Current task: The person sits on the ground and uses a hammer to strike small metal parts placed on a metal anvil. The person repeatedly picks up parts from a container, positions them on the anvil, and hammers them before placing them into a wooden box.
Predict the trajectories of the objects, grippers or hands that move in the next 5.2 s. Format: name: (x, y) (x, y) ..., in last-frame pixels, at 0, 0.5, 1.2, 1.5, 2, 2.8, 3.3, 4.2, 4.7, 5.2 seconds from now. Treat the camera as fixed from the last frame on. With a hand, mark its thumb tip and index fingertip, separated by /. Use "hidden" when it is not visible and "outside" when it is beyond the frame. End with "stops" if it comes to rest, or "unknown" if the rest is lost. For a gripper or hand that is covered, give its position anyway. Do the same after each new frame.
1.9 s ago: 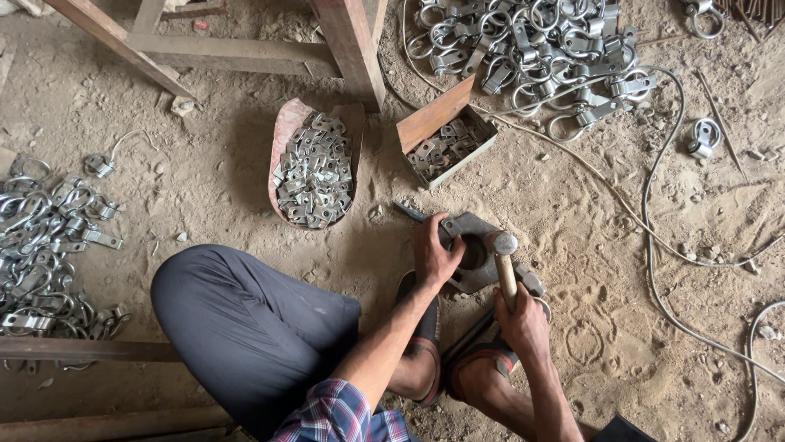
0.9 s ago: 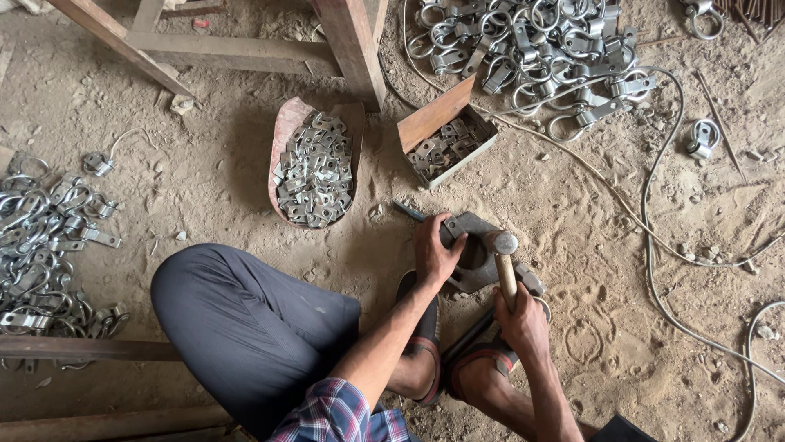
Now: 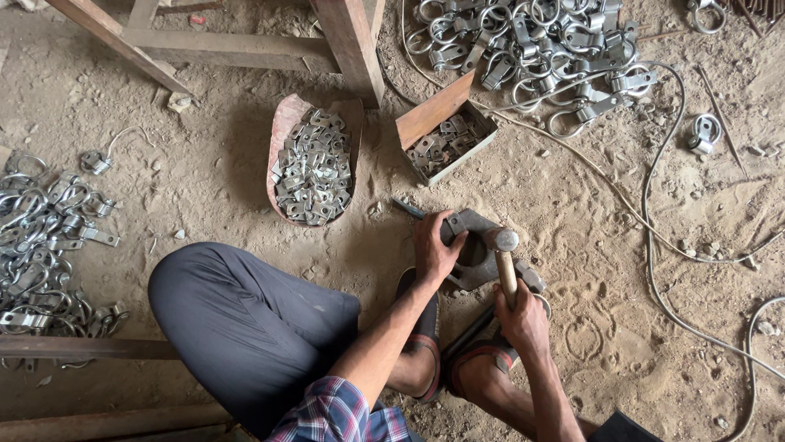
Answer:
wooden-handled hammer: (505, 264) (506, 260) (506, 259) (504, 252) (500, 228) (496, 254) (497, 268) (505, 236) (476, 227) (495, 256)
small metal bracket with hole: (455, 222) (462, 219) (470, 214) (469, 214) (469, 214) (458, 205) (459, 217) (467, 216) (457, 223) (466, 217)
left hand: (466, 234)/(450, 211) (468, 232)/(458, 207) (471, 233)/(466, 202) (455, 224)/(455, 196) (442, 215)/(442, 188) (453, 221)/(462, 201) (466, 228)/(463, 203) (441, 218)/(447, 195) (449, 226)/(458, 206) (466, 232)/(462, 210)
right hand: (496, 289)/(508, 288) (498, 285)/(517, 278) (498, 278)/(520, 273) (500, 274)/(514, 243) (491, 252)/(505, 219) (496, 281)/(498, 242) (493, 292)/(496, 255) (501, 262)/(508, 231) (476, 258)/(481, 219) (493, 284)/(493, 250)

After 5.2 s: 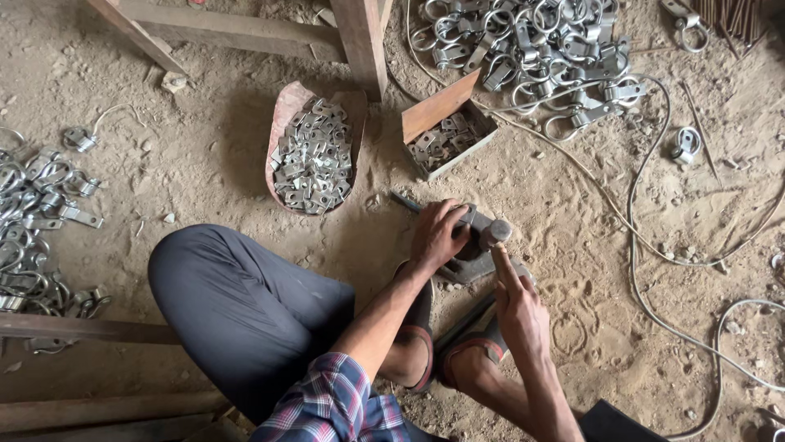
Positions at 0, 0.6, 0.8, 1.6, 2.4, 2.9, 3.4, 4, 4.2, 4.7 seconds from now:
wooden-handled hammer: (500, 254) (503, 258) (504, 259) (504, 258) (503, 255) (503, 255) (504, 252) (501, 253) (501, 252) (504, 234)
left hand: (468, 229)/(465, 208) (469, 226)/(460, 209) (470, 228)/(471, 209) (456, 213)/(461, 202) (466, 227)/(472, 209) (472, 228)/(479, 211) (466, 221)/(472, 199) (470, 221)/(464, 188) (468, 220)/(463, 187) (446, 209)/(445, 175)
right hand: (498, 281)/(499, 248) (499, 286)/(503, 251) (498, 288)/(504, 252) (499, 285)/(505, 249) (498, 284)/(504, 248) (497, 282)/(503, 247) (498, 279)/(505, 245) (496, 280)/(506, 245) (497, 278)/(506, 244) (498, 255)/(508, 224)

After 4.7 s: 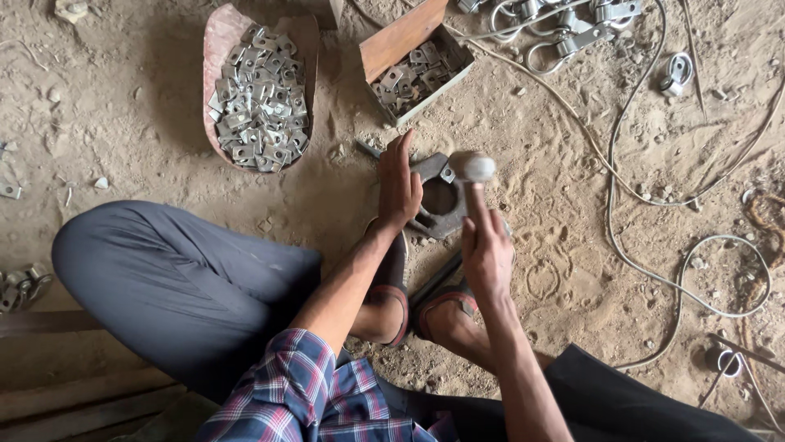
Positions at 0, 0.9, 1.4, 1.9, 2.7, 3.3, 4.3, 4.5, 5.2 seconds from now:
wooden-handled hammer: (475, 195) (471, 216) (480, 217) (483, 216) (475, 215) (473, 218) (473, 216) (475, 212) (428, 175)
small metal bracket with hole: hidden hidden hidden hidden hidden (330, 92) (409, 161) stops
left hand: (411, 168)/(409, 129) (429, 177)/(430, 165) (364, 42)/(356, 31) (215, 49)/(216, 34) (220, 88)/(220, 77) (326, 86)/(327, 87) (401, 157)/(405, 156) (371, 198)/(375, 197) (355, 199)/(366, 178)
right hand: (469, 218)/(480, 184) (470, 250)/(472, 208) (474, 249)/(481, 211) (471, 247)/(479, 207) (468, 245)/(476, 209) (466, 248)/(475, 209) (467, 249)/(478, 210) (469, 240)/(477, 204) (425, 206)/(430, 164)

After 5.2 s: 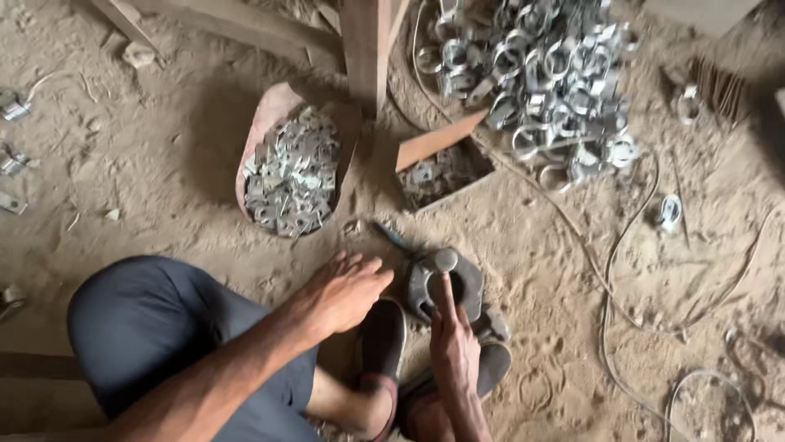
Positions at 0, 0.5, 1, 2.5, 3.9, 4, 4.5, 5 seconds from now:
wooden-handled hammer: (445, 282) (451, 286) (561, 270) (444, 266) (452, 283) (455, 309) (437, 329) (437, 330)
left hand: (372, 289)/(386, 270) (384, 317)/(387, 297) (383, 306)/(389, 298) (386, 316)/(392, 307) (368, 314)/(375, 301) (366, 314)/(372, 299) (371, 331)/(376, 310) (368, 344)/(375, 322)
right hand: (435, 311)/(449, 274) (444, 313)/(458, 280) (515, 312)/(558, 290) (440, 293)/(449, 256) (445, 318)/(455, 279) (451, 341)/(459, 302) (434, 359)/(449, 326) (430, 359)/(449, 330)

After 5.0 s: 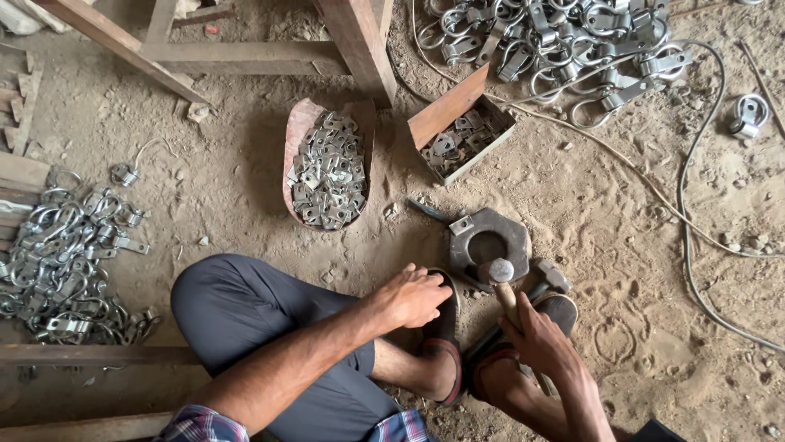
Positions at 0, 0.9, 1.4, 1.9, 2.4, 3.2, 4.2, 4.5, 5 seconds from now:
right hand: (503, 322)/(520, 291) (503, 321)/(516, 298) (502, 321)/(515, 300) (501, 321)/(513, 295) (501, 321)/(513, 304) (501, 322)/(513, 306) (501, 321)/(514, 301) (501, 322)/(514, 299) (501, 322)/(515, 306)

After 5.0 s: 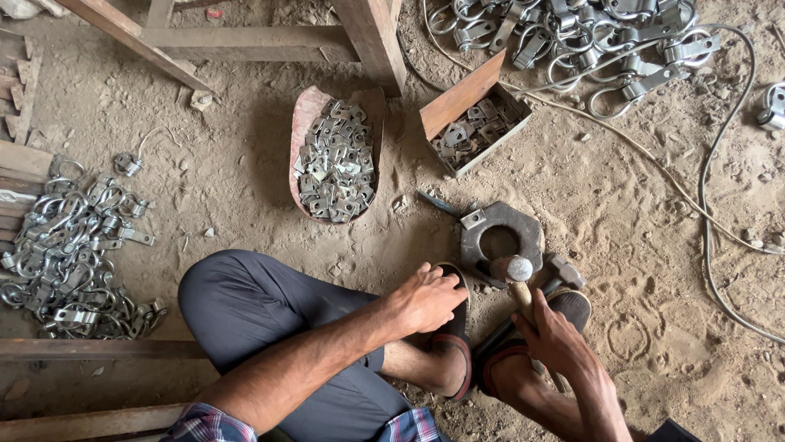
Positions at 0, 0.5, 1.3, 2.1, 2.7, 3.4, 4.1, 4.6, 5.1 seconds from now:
small metal bracket with hole: (472, 219) (472, 219) (472, 219) (472, 219) (482, 209) (493, 209) (513, 216) (519, 221) (524, 220)
left hand: (448, 319)/(454, 296) (448, 320)/(455, 297) (448, 318)/(454, 297) (465, 226)/(462, 198) (480, 213)/(479, 207) (493, 224)/(487, 192) (504, 227)/(521, 195) (508, 230)/(529, 212) (509, 227)/(531, 205)
right hand: (515, 316)/(530, 300) (515, 317)/(529, 296) (516, 317)/(529, 297) (515, 309)/(530, 297) (514, 310)/(531, 283) (514, 310)/(530, 287) (515, 311)/(532, 282) stops

